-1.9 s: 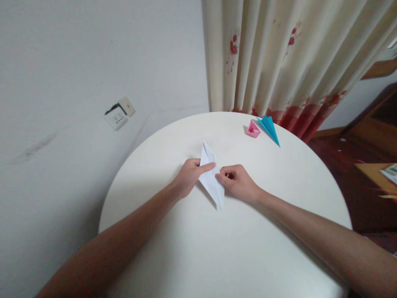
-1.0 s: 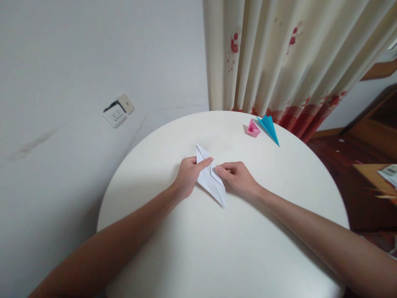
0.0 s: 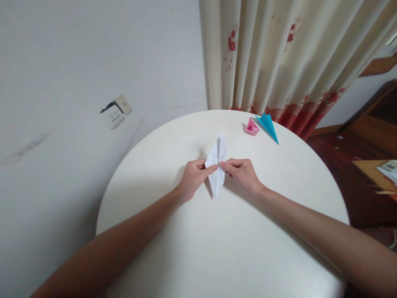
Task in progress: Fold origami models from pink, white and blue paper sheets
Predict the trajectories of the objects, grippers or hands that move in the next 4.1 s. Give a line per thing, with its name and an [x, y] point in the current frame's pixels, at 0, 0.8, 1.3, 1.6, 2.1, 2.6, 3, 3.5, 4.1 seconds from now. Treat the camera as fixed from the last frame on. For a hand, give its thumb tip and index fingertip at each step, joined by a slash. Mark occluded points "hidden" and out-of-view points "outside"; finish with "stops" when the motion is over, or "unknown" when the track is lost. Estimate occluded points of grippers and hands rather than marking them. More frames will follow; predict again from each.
white folded origami paper: [216, 166] [222, 162] [223, 162] [223, 162] [222, 163] [219, 164] [218, 166] [224, 164] [225, 161]
left hand: [219, 166]/[219, 166] [211, 158]/[212, 153] [213, 160]/[215, 154] [215, 161]/[217, 155] [219, 164]/[219, 173] [218, 164]/[221, 168] [220, 167]/[219, 172] [220, 168]/[221, 173] [221, 170]/[222, 165]
right hand: [220, 163]/[221, 171] [224, 160]/[227, 168] [223, 160]/[227, 169] [222, 160]/[225, 168] [220, 162]/[224, 170] [221, 162]/[225, 167] [219, 164]/[223, 173] [224, 160]/[225, 165] [225, 160]/[225, 164]

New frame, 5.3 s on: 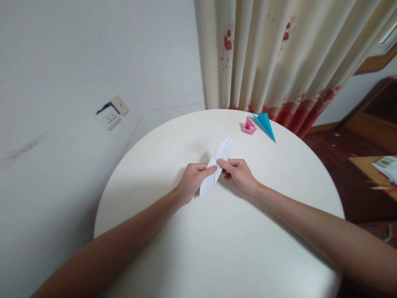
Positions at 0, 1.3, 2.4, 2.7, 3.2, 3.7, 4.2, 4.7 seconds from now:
white folded origami paper: [215, 166] [220, 170] [235, 151] [222, 166] [215, 163] stops
left hand: [220, 168]/[218, 175] [223, 173]/[220, 181] [213, 164]/[215, 170] [220, 167]/[220, 176] [216, 165]/[215, 173] [215, 164]/[211, 158] [215, 168]/[211, 166] [215, 169]/[213, 169]
right hand: [218, 160]/[223, 174] [233, 144]/[231, 150] [231, 146]/[232, 150] [218, 161]/[218, 167] [218, 162]/[224, 173] [218, 163]/[224, 172] [218, 165]/[224, 174] [217, 170]/[222, 176]

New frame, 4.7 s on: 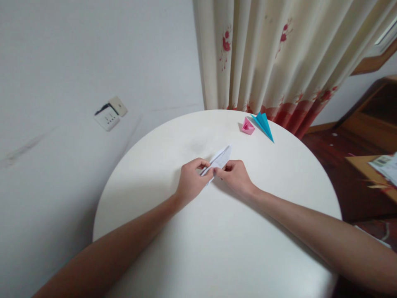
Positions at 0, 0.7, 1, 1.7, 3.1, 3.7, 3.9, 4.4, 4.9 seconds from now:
left hand: [213, 169]/[212, 169] [216, 169]/[217, 166] [217, 169]/[217, 165] [212, 163]/[211, 165] [210, 161]/[212, 164] [213, 168]/[210, 168] [212, 168]/[210, 168] [214, 169]/[214, 168] [213, 165]/[208, 160]
right hand: [216, 170]/[220, 176] [216, 163]/[216, 169] [218, 164]/[216, 168] [215, 164]/[216, 170] [217, 163]/[223, 169] [215, 168]/[219, 174] [215, 168]/[218, 177] [218, 164]/[217, 177] [218, 162]/[221, 173]

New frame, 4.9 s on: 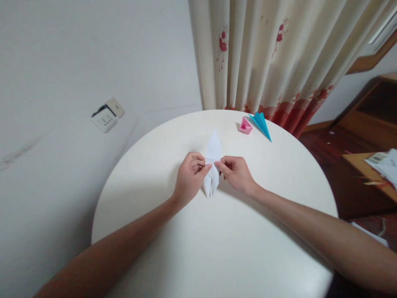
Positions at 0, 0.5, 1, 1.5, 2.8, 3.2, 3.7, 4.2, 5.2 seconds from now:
white folded origami paper: [212, 164] [212, 168] [213, 171] [203, 163] [212, 164] stops
left hand: [211, 165]/[206, 160] [214, 166]/[218, 171] [219, 173]/[220, 176] [209, 162]/[209, 166] [211, 166]/[207, 159] [210, 164]/[205, 157] [206, 163]/[211, 163] [211, 165]/[209, 156] [210, 163]/[211, 165]
right hand: [216, 162]/[219, 172] [214, 163]/[218, 170] [214, 161]/[220, 170] [207, 175]/[216, 186] [217, 162]/[217, 164] [217, 163]/[218, 156] [218, 162]/[216, 162] [214, 165]/[213, 156] [214, 164]/[218, 169]

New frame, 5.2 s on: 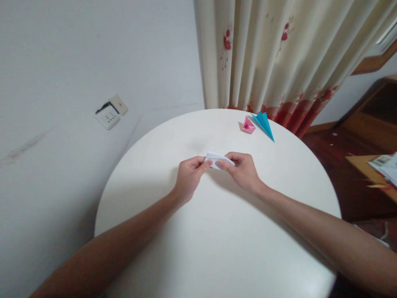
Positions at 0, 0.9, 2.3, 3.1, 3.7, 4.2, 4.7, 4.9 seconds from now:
left hand: [213, 161]/[214, 163] [212, 160]/[215, 166] [214, 162]/[215, 165] [214, 164]/[209, 156] [209, 159]/[213, 160] [214, 163]/[204, 157] [214, 163]/[211, 153] [215, 164]/[216, 159]
right hand: [217, 162]/[220, 167] [211, 165]/[212, 170] [217, 161]/[220, 172] [219, 160]/[224, 152] [221, 160]/[219, 160] [218, 164]/[223, 149] [220, 162]/[224, 151] [219, 163]/[221, 152]

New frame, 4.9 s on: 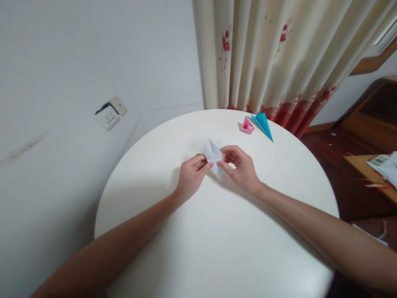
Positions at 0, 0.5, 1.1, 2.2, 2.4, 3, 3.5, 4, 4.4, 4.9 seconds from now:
white folded origami paper: [213, 156] [208, 157] [207, 156] [214, 162] [215, 161] [215, 163] [213, 166] [209, 175] [211, 173] [210, 170]
left hand: [215, 163]/[216, 159] [215, 164]/[215, 162] [216, 163]/[217, 162] [212, 168]/[213, 168] [211, 168]/[212, 169] [215, 163]/[216, 171] [205, 154]/[212, 163] [200, 153]/[199, 144] [199, 153]/[200, 151] [201, 152]/[198, 148]
right hand: [219, 162]/[221, 152] [220, 162]/[217, 155] [217, 163]/[220, 167] [212, 169]/[211, 168] [212, 168]/[211, 168] [216, 162]/[224, 170] [213, 166]/[218, 171] [209, 175]/[216, 180] [211, 172]/[218, 176] [212, 170]/[218, 175]

